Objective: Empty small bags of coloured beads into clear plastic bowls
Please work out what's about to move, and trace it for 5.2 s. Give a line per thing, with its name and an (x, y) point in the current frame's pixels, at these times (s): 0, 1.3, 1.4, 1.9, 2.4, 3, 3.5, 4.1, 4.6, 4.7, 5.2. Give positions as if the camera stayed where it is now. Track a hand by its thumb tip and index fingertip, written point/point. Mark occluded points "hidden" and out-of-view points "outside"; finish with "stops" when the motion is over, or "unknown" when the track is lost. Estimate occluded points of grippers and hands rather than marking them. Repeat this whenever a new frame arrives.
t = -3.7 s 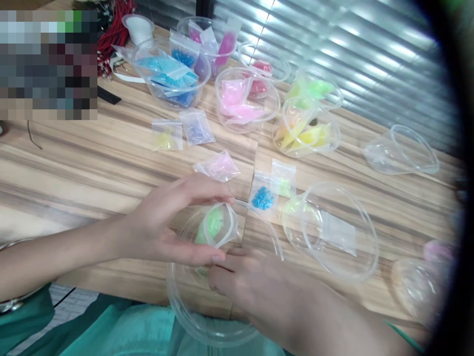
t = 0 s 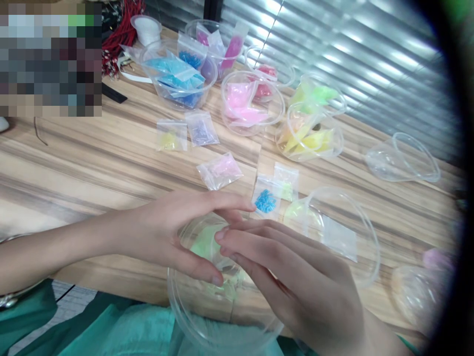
small zip bag of green beads: (208, 242) (214, 233) (215, 233) (211, 231) (211, 235) (215, 231) (216, 230) (213, 234) (209, 232) stops
left hand: (220, 288)/(265, 212) (218, 269)/(248, 199) (218, 271)/(248, 199) (216, 273)/(247, 196) (221, 274)/(242, 208) (218, 257)/(247, 199) (221, 257)/(243, 201) (222, 272)/(253, 201) (222, 269)/(261, 192) (223, 266)/(262, 193) (224, 270)/(265, 197)
right hand: (245, 268)/(212, 248) (213, 290)/(202, 280) (212, 293)/(201, 286) (228, 269)/(216, 268) unknown

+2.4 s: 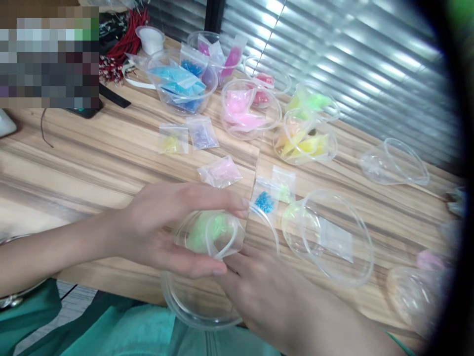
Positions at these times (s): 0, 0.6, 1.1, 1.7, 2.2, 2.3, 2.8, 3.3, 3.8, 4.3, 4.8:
left hand: (222, 271)/(242, 208) (219, 255)/(247, 199) (222, 256)/(243, 202) (223, 271)/(253, 201) (222, 267)/(259, 193) (223, 265)/(261, 194) (225, 269)/(263, 197) (223, 269)/(258, 194) (222, 257)/(251, 195) (221, 256)/(253, 198) (224, 260)/(251, 200)

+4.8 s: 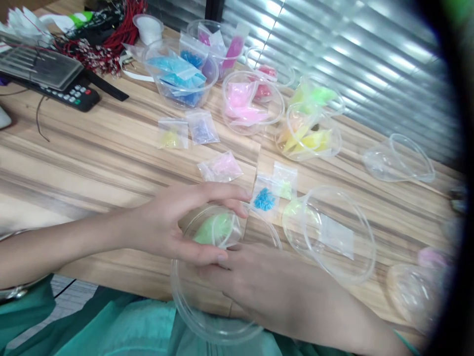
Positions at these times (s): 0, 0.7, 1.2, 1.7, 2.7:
left hand: (224, 257)/(252, 196) (223, 262)/(252, 199) (223, 260)/(253, 197) (220, 261)/(254, 199) (217, 271)/(257, 189)
right hand: (227, 285)/(205, 282) (238, 286)/(219, 296) (230, 289)/(228, 303) unknown

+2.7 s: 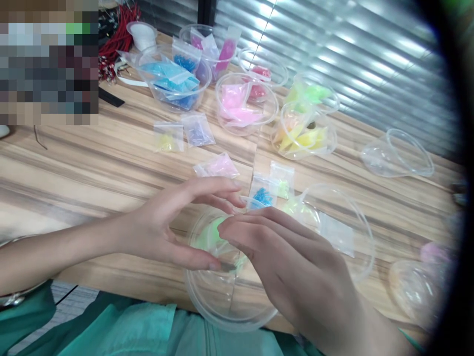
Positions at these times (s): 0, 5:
small zip bag of green beads: (213, 234) (214, 211)
large clear plastic bowl: (233, 266) (227, 229)
left hand: (212, 273)/(246, 190) (214, 235)/(235, 182)
right hand: (241, 244)/(219, 253) (228, 245)/(201, 252)

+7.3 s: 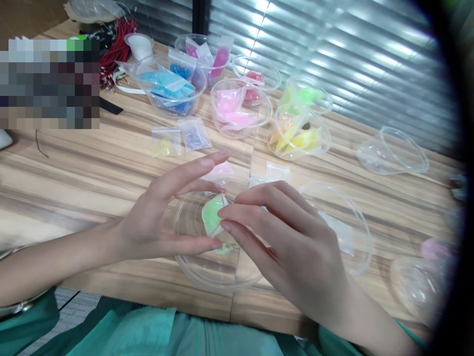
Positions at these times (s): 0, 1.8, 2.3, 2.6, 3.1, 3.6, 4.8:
small zip bag of green beads: (214, 216) (214, 210) (214, 211) (215, 211) (215, 210) (212, 206) (212, 220)
large clear plastic bowl: (224, 234) (225, 246) stops
left hand: (220, 250)/(232, 167) (213, 228)/(230, 171) (216, 238)/(231, 170) (215, 235)/(229, 170) (216, 238)/(231, 171) (214, 237)/(225, 170) (215, 254)/(231, 175)
right hand: (238, 219)/(224, 228) (230, 259)/(229, 276) (241, 262)/(226, 275) (229, 273)/(223, 277) (234, 270)/(227, 285) (229, 262)/(221, 276) (234, 224)/(227, 245)

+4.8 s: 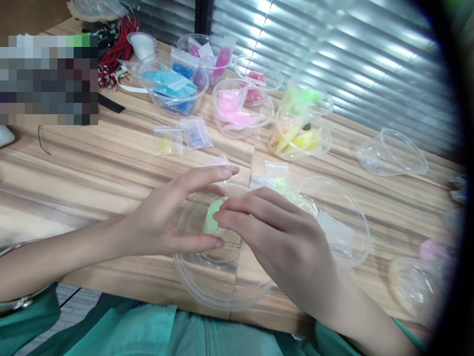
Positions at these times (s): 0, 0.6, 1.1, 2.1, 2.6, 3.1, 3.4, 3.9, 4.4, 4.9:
small zip bag of green beads: (214, 218) (213, 220) (216, 216) (213, 212) (215, 219) (213, 233) (224, 241) (242, 264) (245, 268) (244, 272)
large clear plastic bowl: (226, 248) (226, 248) (226, 248) (226, 248) (234, 258) (238, 267) stops
left hand: (217, 252)/(233, 173) (218, 252)/(235, 174) (220, 247)/(236, 171) (218, 236)/(229, 171) (217, 243)/(226, 178) (222, 269)/(236, 193) (221, 315)/(247, 260) (180, 200)/(190, 198) unknown
right hand: (236, 222)/(229, 243) (234, 228)/(210, 227) (261, 235)/(239, 244) (227, 255)/(208, 266) (221, 271)/(217, 284) (240, 234)/(231, 257) (254, 285)/(216, 273) (281, 284)/(250, 268) (278, 261)/(256, 269) (264, 261)/(243, 262)

